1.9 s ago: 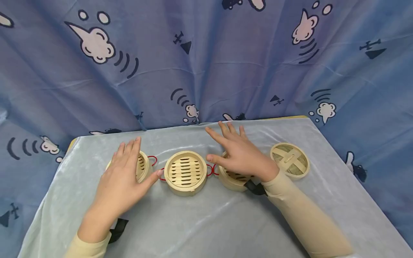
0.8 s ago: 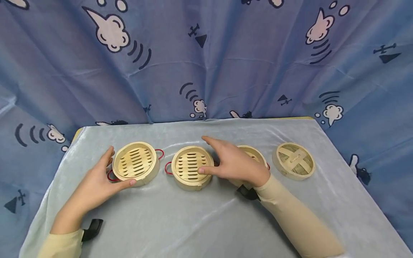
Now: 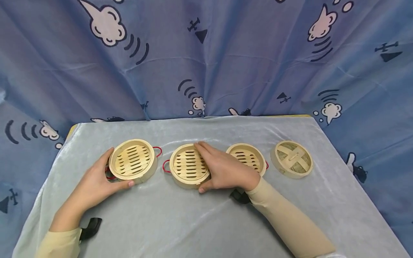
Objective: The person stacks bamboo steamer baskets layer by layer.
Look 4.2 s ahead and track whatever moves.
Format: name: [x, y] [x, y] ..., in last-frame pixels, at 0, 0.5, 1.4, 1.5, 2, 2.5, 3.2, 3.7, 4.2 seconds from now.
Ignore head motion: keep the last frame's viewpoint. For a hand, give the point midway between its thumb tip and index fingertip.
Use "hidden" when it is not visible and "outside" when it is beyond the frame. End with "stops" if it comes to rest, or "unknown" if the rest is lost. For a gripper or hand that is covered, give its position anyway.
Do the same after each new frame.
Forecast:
bamboo steamer basket with red handles: [190, 166] [190, 166] [190, 165] [190, 165] [184, 156] [164, 150] [136, 149] [131, 150] [128, 151]
right hand: [203, 167] [202, 167] [201, 171] [201, 171] [196, 162] [178, 155] [151, 154] [147, 155] [143, 153]

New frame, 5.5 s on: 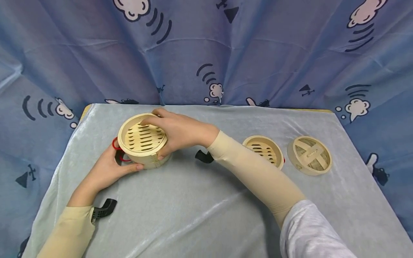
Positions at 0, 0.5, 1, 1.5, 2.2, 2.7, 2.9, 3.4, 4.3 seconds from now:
right hand: [157, 142] [161, 135] [213, 120] [254, 129] [272, 150] [275, 156] [276, 157] [275, 158] [271, 154]

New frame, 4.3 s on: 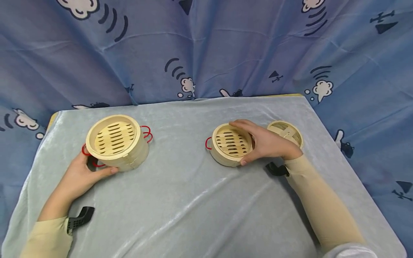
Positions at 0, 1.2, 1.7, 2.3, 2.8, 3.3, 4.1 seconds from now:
bamboo steamer basket with red handles: [231, 145] [197, 131] [181, 124] [151, 117] [121, 123] [109, 129] [105, 130]
right hand: [242, 142] [208, 128] [191, 120] [161, 113] [131, 118] [116, 123] [113, 124]

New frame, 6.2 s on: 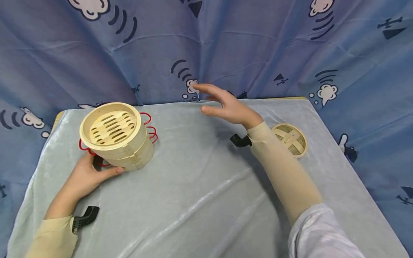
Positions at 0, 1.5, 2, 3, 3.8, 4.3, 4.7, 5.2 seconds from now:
woven bamboo steamer lid: [288, 140] [288, 140] [288, 140] [287, 142] [286, 141] [281, 136] [266, 130] [243, 122]
right hand: [204, 97] [281, 123] [290, 130] [291, 141] [291, 140] [287, 135] [273, 129] [251, 122]

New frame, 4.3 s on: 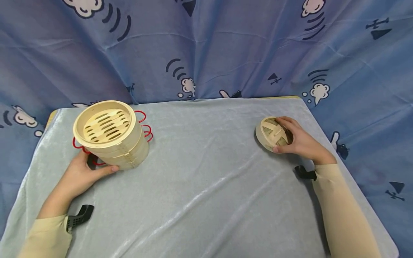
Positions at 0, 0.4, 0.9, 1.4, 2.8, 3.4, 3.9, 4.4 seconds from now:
woven bamboo steamer lid: [274, 134] [260, 128] [238, 120] [205, 109] [110, 112] [96, 119] stops
right hand: [280, 133] [267, 127] [245, 120] [213, 109] [119, 111] [108, 119] stops

